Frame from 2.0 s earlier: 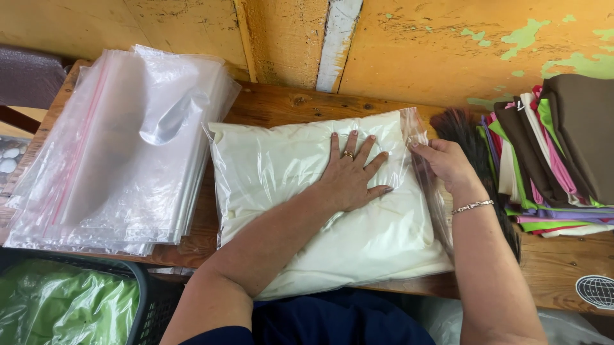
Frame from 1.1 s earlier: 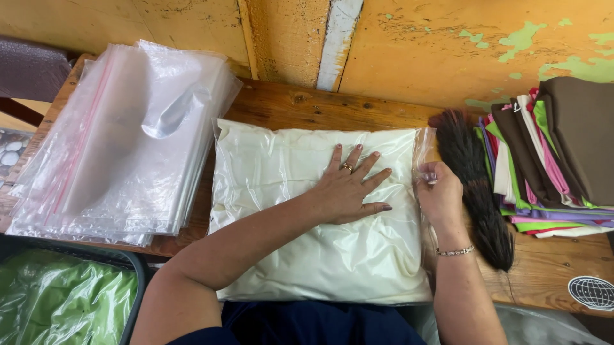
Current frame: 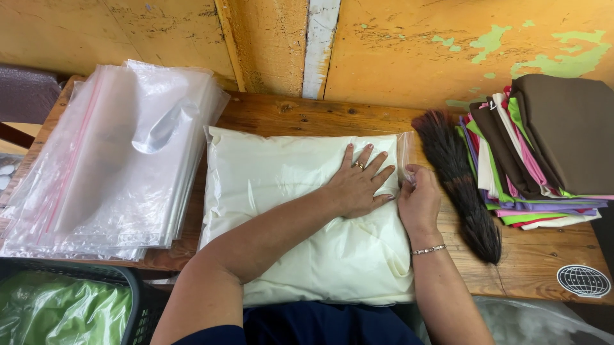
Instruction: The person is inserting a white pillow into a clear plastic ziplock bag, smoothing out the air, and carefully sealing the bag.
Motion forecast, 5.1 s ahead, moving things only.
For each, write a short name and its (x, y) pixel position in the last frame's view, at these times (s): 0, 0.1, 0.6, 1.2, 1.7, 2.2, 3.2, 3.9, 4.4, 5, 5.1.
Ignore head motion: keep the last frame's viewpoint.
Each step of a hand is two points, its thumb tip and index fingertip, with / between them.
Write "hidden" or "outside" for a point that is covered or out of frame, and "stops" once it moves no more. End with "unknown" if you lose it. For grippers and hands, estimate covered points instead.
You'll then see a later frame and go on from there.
right hand: (406, 182)/(409, 169) (406, 183)/(408, 169) (412, 178)/(421, 168) (408, 180)/(423, 171) (413, 145)/(415, 150) (406, 133)/(407, 138) (407, 138)/(407, 138) (410, 135)/(408, 137) (407, 148)/(404, 150) (405, 152)/(405, 155) (407, 153)/(405, 157)

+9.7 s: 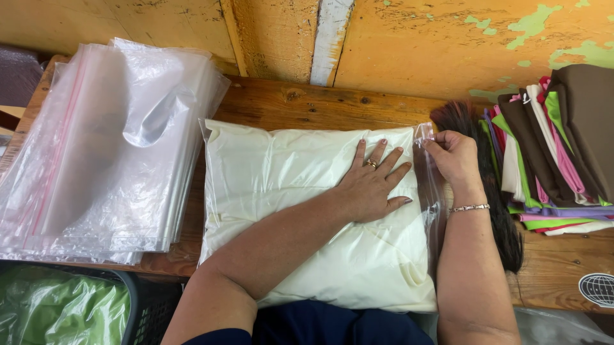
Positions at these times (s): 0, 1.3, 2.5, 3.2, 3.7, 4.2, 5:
right hand: (428, 144)/(428, 142) (428, 145)/(428, 144) (422, 139)/(423, 134) (423, 129)/(423, 128) (425, 124)/(423, 122) (430, 124)/(426, 128) (429, 156)/(428, 157)

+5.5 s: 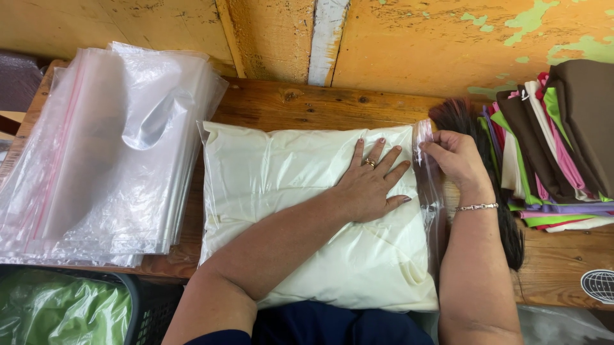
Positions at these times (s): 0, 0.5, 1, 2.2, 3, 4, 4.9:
right hand: (424, 148)/(420, 148) (420, 140)/(419, 136) (423, 130)/(422, 131) (428, 147)/(426, 149) (428, 153)/(426, 152) (427, 162)/(429, 163) (423, 161)/(425, 168)

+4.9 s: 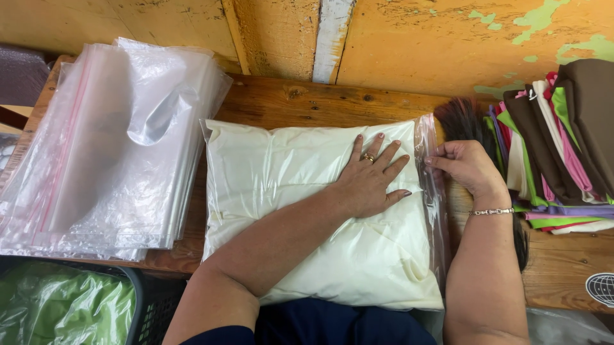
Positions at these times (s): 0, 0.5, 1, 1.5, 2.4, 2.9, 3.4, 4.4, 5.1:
right hand: (426, 160)/(429, 167) (428, 167)/(428, 174) (432, 167)/(429, 166) (433, 175)/(432, 174) (432, 178)/(432, 187) (432, 181)/(431, 188) (423, 183)/(424, 184) (428, 186)/(432, 193) (430, 181)/(429, 193)

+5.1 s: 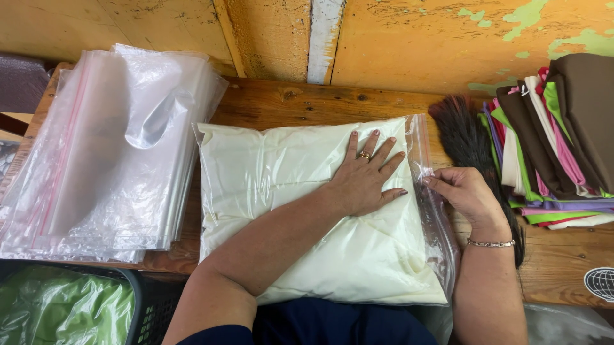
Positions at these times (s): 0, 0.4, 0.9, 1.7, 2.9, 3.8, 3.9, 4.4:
right hand: (425, 179)/(425, 190) (423, 181)/(422, 184) (424, 181)/(422, 185) (423, 185)/(422, 178) (423, 173)/(425, 174) (427, 172)/(426, 173) (426, 170)/(425, 171) (423, 164)/(422, 165)

